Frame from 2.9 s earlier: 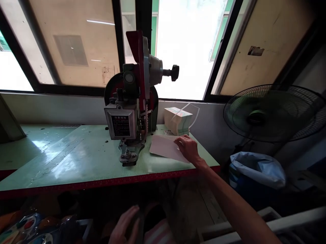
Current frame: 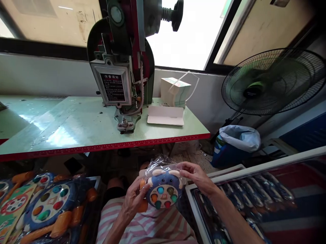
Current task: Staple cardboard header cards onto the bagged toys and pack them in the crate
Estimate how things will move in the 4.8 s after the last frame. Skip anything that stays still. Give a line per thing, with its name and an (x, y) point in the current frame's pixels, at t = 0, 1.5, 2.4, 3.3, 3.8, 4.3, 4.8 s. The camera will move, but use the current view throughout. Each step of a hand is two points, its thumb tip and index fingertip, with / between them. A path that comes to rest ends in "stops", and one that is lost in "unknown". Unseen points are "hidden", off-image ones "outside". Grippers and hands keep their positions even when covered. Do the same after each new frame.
printed cardboard header card: (155, 174) (155, 169) (159, 169) (149, 170) (141, 168) (139, 166) (139, 159)
bagged blue whack-a-mole toy with orange hammer: (162, 190) (159, 199) (159, 204) (154, 200) (153, 197) stops
left hand: (148, 184)/(152, 179) (147, 185)/(149, 185) (139, 187)/(147, 184) (128, 183)/(134, 181) (118, 175)/(125, 174) (115, 174)/(122, 174) (117, 170)/(115, 157)
right hand: (181, 170)/(178, 165) (150, 178)/(153, 177) (154, 181)/(147, 178) (172, 159)/(169, 165) (166, 155)/(163, 158) (165, 155)/(163, 159) (164, 152)/(163, 157)

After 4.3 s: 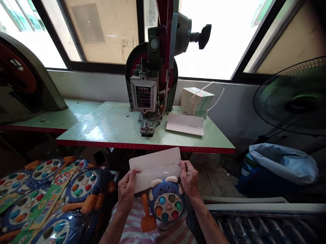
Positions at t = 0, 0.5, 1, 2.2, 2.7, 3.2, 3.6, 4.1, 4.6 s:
printed cardboard header card: (155, 168) (156, 161) (160, 157) (162, 162) (161, 162) (161, 159) (161, 151) (158, 125) (157, 122)
bagged blue whack-a-mole toy with orange hammer: (166, 203) (165, 202) (166, 200) (168, 198) (168, 197) (168, 195) (164, 182) (157, 152) (159, 148)
left hand: (134, 171)/(140, 172) (137, 167)/(136, 156) (138, 165)/(140, 162) (141, 163)/(139, 156) (141, 164)/(144, 161) (145, 165)/(144, 159) (143, 155)/(139, 154) (142, 124)/(137, 126) (142, 119)/(137, 121)
right hand: (181, 162)/(179, 167) (181, 159)/(179, 164) (183, 159)/(182, 162) (188, 160)/(185, 160) (185, 161)/(183, 159) (184, 161)/(184, 158) (183, 152)/(184, 150) (177, 128)/(179, 127) (175, 123)/(178, 123)

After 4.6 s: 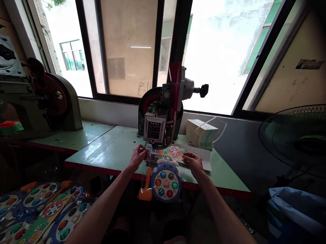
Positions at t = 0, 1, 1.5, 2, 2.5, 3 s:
printed cardboard header card: (165, 152) (154, 149) (151, 149) (149, 148) (136, 150) (136, 154)
bagged blue whack-a-mole toy with orange hammer: (165, 182) (154, 180) (151, 179) (153, 179) (137, 181) (138, 186)
left hand: (150, 148)/(145, 149) (140, 149)/(134, 149) (136, 149)/(130, 149) (142, 151)/(143, 155) (126, 154)/(128, 157) (127, 157)/(129, 163)
right hand: (182, 155)/(184, 155) (172, 152)/(175, 151) (168, 150)/(171, 150) (168, 149)/(171, 149) (154, 158)/(153, 164) (154, 159)/(152, 163)

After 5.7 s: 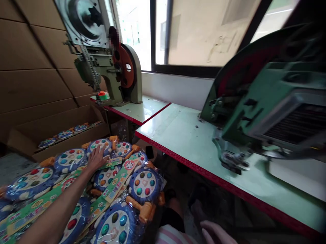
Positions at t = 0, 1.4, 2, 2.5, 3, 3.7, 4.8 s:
printed cardboard header card: (110, 163) hidden hidden hidden hidden hidden outside
bagged blue whack-a-mole toy with orange hammer: (99, 148) hidden hidden hidden hidden hidden (180, 195)
printed cardboard header card: (301, 180) (306, 179) outside outside (265, 241) (248, 239) (227, 233)
left hand: (108, 155)/(104, 147) (247, 232)/(246, 220) outside outside outside outside outside

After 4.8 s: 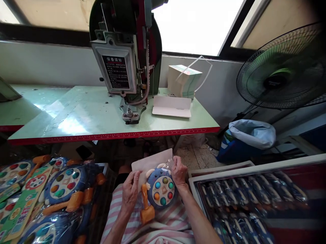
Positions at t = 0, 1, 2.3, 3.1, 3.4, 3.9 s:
printed cardboard header card: (152, 163) (151, 155) (153, 150) (154, 153) (155, 155) (156, 162)
left hand: (138, 173)/(142, 173) (134, 167)/(134, 159) (134, 161)/(134, 159) (135, 162)/(136, 160) (134, 162)/(134, 156) (135, 163)/(134, 156)
right hand: (176, 158)/(172, 159) (176, 157)/(174, 161) (178, 154)/(178, 157) (177, 154)/(179, 155) (178, 155)/(175, 149) (179, 158)/(177, 154)

